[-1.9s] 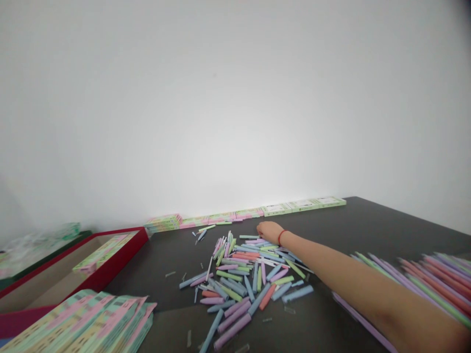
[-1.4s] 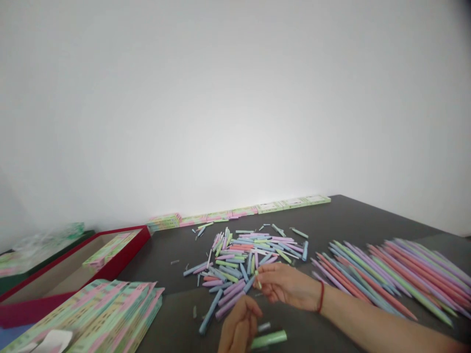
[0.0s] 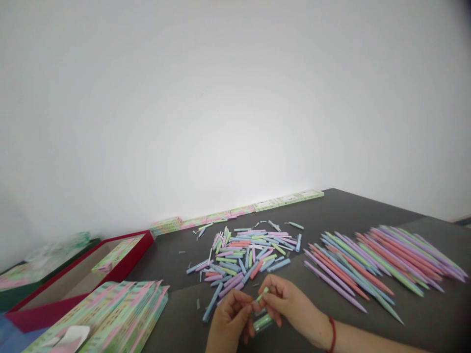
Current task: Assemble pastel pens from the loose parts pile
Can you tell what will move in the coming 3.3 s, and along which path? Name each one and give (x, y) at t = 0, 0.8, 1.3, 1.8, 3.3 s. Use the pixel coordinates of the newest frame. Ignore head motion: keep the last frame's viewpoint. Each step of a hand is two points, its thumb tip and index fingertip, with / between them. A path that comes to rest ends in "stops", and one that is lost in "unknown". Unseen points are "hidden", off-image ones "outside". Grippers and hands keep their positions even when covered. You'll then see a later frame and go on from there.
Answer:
green pen barrel: (263, 322) (263, 322) (263, 322) (263, 322) (262, 309)
small green pen clicker: (262, 294) (263, 290) (257, 302) (260, 298) (274, 282)
left hand: (253, 304)/(249, 305) (250, 295)/(249, 304) (254, 297)/(251, 310) (249, 302)/(251, 298) (253, 320)/(255, 317)
right hand: (260, 295)/(261, 296) (260, 292)/(262, 297) (260, 303)/(249, 291) (262, 298)/(248, 282) (277, 282)/(274, 289)

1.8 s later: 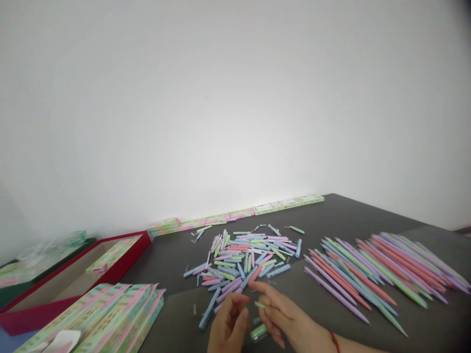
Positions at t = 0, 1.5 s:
green pen barrel: (259, 332) (261, 316)
small green pen clicker: (260, 305) (274, 288)
left hand: (248, 308)/(250, 305) (251, 327)/(253, 325)
right hand: (261, 304)/(247, 287) (277, 288)/(274, 296)

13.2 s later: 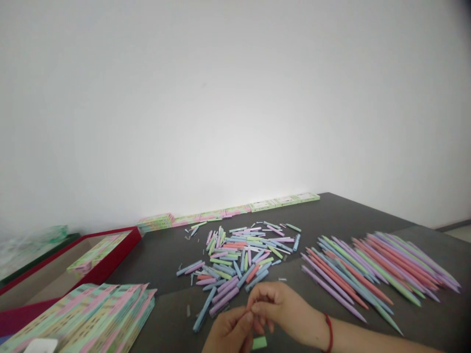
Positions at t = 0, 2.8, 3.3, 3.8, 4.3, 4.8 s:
green tapered pen front section: hidden (250, 261) (262, 271) (250, 303) (257, 320) (248, 317)
right hand: (251, 314)/(251, 318) (250, 259)/(251, 269) (258, 268)/(262, 279) (249, 309)/(253, 306) (255, 304)/(269, 336) (255, 320)/(256, 322)

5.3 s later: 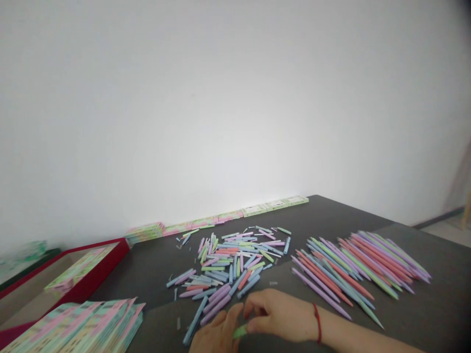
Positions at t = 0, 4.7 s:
left hand: (228, 337)/(241, 307) (232, 303)/(240, 309)
right hand: (249, 329)/(251, 330) (248, 320)/(243, 348)

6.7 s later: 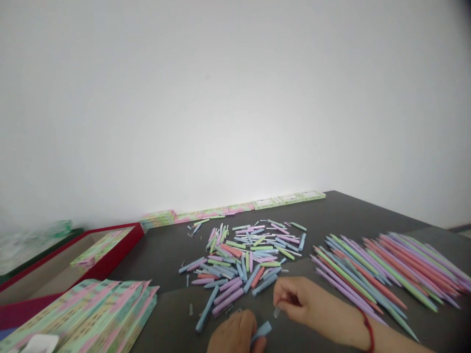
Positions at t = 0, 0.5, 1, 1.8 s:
blue pen barrel: hidden (258, 330) (257, 339) (255, 341)
right hand: (285, 309)/(279, 312) (266, 323)/(262, 329) (266, 322)/(261, 328) (266, 331)/(255, 334)

